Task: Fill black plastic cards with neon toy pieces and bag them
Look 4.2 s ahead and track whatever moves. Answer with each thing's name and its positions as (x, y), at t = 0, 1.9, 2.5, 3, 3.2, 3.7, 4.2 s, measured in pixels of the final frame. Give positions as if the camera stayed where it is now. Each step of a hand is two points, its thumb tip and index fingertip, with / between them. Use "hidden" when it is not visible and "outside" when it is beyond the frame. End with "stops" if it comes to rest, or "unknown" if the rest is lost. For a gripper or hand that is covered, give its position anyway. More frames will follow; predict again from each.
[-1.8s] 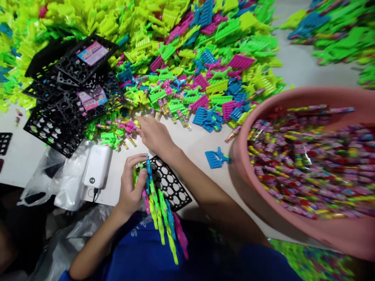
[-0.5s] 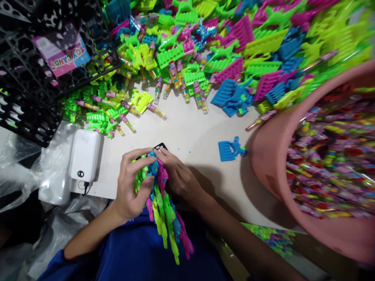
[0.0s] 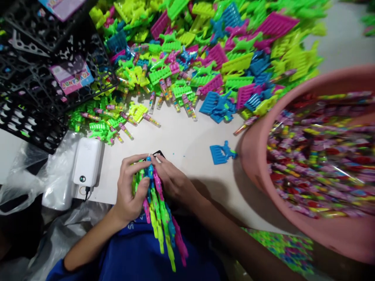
black perforated card with toy pieces: (154, 178) (153, 189) (151, 181) (155, 190) (164, 195) (165, 196) (169, 190)
pink toy comb with candy tube: (158, 183) (150, 187) hidden hidden hidden hidden hidden
yellow toy comb with candy tube: (138, 112) (178, 187) (162, 194) (163, 206) (164, 207) (163, 203) (170, 199)
green toy comb with candy tube: hidden hidden hidden hidden hidden (160, 126) (212, 179)
left hand: (146, 178)/(151, 162) (140, 182)/(142, 167) (149, 184)/(153, 178) (162, 202)/(156, 177) (161, 197)/(156, 179) (158, 196)/(156, 178) (159, 196)/(159, 176)
right hand: (156, 178)/(156, 159) (161, 182)/(153, 173) (157, 189)/(150, 185) (160, 185)/(151, 185) (157, 136)/(146, 126) (173, 140)/(165, 135) (186, 178)/(183, 173)

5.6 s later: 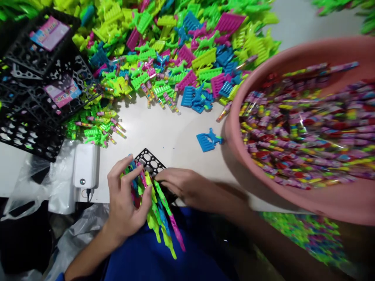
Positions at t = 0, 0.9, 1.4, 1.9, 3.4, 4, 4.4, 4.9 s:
black perforated card with toy pieces: (149, 176) (159, 186) (159, 180) (158, 179) (146, 168) (144, 165) (140, 167) (145, 172)
green toy comb with candy tube: hidden (171, 123) (171, 123) (171, 123) (198, 186) (180, 194) (161, 199) (170, 206)
left hand: (145, 185)/(142, 167) (144, 184)/(140, 166) (145, 183)/(141, 166) (146, 184)/(143, 166) (150, 187)/(160, 181) (152, 189)/(158, 180) (153, 188)/(157, 179) (94, 180)/(89, 161)
right hand: (163, 183)/(152, 186) (170, 128)/(169, 124) unknown

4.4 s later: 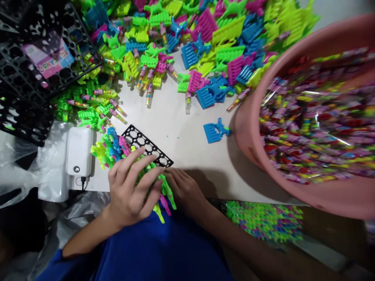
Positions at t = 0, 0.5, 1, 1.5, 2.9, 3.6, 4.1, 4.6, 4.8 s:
black perforated card with toy pieces: (144, 155) (146, 161) (146, 163) (143, 173) (150, 175) (144, 163) (141, 160) (151, 169) (151, 168)
green toy comb with candy tube: (168, 190) (177, 198) (181, 193) hidden hidden hidden hidden hidden hidden
green toy comb with candy tube: hidden hidden hidden hidden hidden hidden (193, 129) (167, 142) (157, 144)
left hand: (158, 178)/(163, 168) (90, 168)/(84, 145) (124, 163)/(124, 150) (125, 162)/(128, 161) (165, 243)/(180, 242) (165, 206)/(172, 185) (122, 146)/(118, 123) (134, 162)/(140, 136) (137, 160)/(141, 133)
right hand: (161, 181)/(153, 177) (173, 189)/(160, 179) (168, 159)/(158, 158) (151, 159)/(144, 158) (85, 125)/(72, 120) (167, 108)/(159, 97) (167, 136)/(169, 130) (149, 150)/(142, 147) (150, 148)/(139, 145)

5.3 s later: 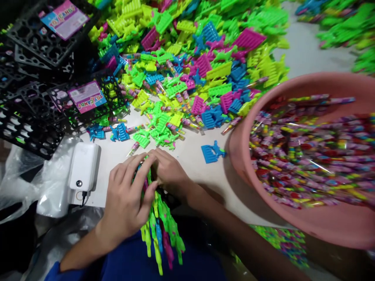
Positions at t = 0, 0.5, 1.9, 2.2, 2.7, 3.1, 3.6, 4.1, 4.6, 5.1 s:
black perforated card with toy pieces: (154, 187) (159, 196) (164, 191) (167, 194) (166, 188) (162, 186) (159, 183) (163, 193) (166, 198) (166, 187)
blue toy comb with candy tube: (120, 132) (120, 131) (160, 177) (163, 184) (163, 178) (161, 175) (161, 176) (161, 178) hidden hidden
green toy comb with candy tube: hidden hidden hidden hidden (191, 179) (204, 188) (170, 195) (167, 194) (168, 196) hidden
green toy comb with candy tube: hidden hidden hidden hidden (159, 133) (159, 133) (159, 133) (159, 133) (152, 136) (199, 176)
left hand: (152, 181)/(154, 157) (148, 179)/(155, 163) (156, 182)/(159, 164) (154, 180)/(157, 163) (155, 181)/(158, 162) (157, 182)/(158, 162) (157, 182)/(160, 164) (156, 181)/(159, 164) (152, 177)/(155, 158) (153, 187)/(164, 167)
right hand: (149, 165)/(142, 165) (138, 128)/(124, 124) (173, 145)/(163, 133) (181, 142)/(171, 124) (168, 180)/(164, 180) (169, 182)/(167, 180) (166, 185)/(157, 183) (177, 160)/(160, 152) (157, 125)/(149, 128) (177, 173)/(175, 165)

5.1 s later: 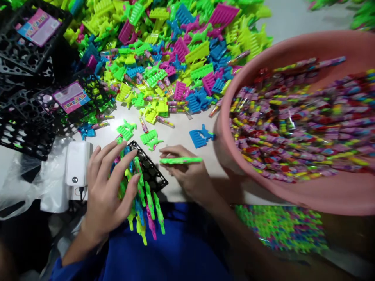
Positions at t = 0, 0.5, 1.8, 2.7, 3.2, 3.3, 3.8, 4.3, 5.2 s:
black perforated card with toy pieces: (142, 172) (139, 166) (144, 177) (143, 165) (137, 164) (137, 165) (142, 171) (147, 170) (150, 172)
green toy comb with candy tube: (182, 161) (163, 183) (155, 188) hidden hidden hidden hidden hidden hidden
green toy comb with candy tube: (151, 140) (151, 140) (141, 144) (176, 180) (160, 189) (159, 190) (158, 190) (163, 188) hidden
yellow toy comb with candy tube: hidden hidden hidden (149, 112) (149, 112) (149, 112) (149, 112) (175, 144) (168, 199)
left hand: (133, 173)/(138, 153) (124, 162)/(131, 141) (144, 171)/(135, 150) (142, 171)/(135, 146) (145, 173)/(137, 147) (148, 174)/(136, 148) (146, 171)/(135, 148) (145, 171)/(137, 147) (149, 173)/(140, 147)
right hand: (162, 161)/(158, 153) (153, 179)/(144, 176) (144, 128)/(139, 128) (163, 178)/(157, 178) (157, 179)/(150, 182) (159, 180)/(149, 181) (159, 137)/(152, 127) (180, 156)/(184, 133) (164, 195)/(155, 194)

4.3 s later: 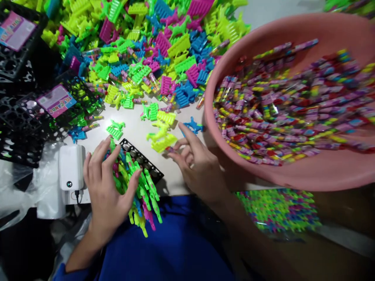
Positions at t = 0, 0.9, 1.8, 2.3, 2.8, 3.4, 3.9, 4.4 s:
black perforated card with toy pieces: (136, 169) (139, 169) (131, 186) (128, 179) (123, 176) (117, 175) (116, 178) (116, 184)
yellow toy comb with candy tube: (162, 140) (161, 195) (153, 227) (145, 217) (132, 207) (121, 198) (120, 207) (122, 223)
yellow toy comb with candy tube: (165, 120) (165, 120) (165, 128) (153, 132) (136, 142) (128, 157) (128, 157) (106, 156)
left hand: (136, 169)/(124, 146) (139, 171)/(127, 146) (127, 188)/(123, 165) (119, 176)/(113, 150) (118, 175)/(115, 151) (120, 174)/(115, 151) (118, 174)/(114, 151) (116, 173)/(115, 154)
right hand: (170, 152)/(171, 128) (159, 192)/(150, 191) (174, 123)/(156, 116) (157, 133)/(152, 134) (133, 151)/(132, 149) (133, 155)/(128, 159) (133, 155)/(124, 158) (124, 148)/(109, 148)

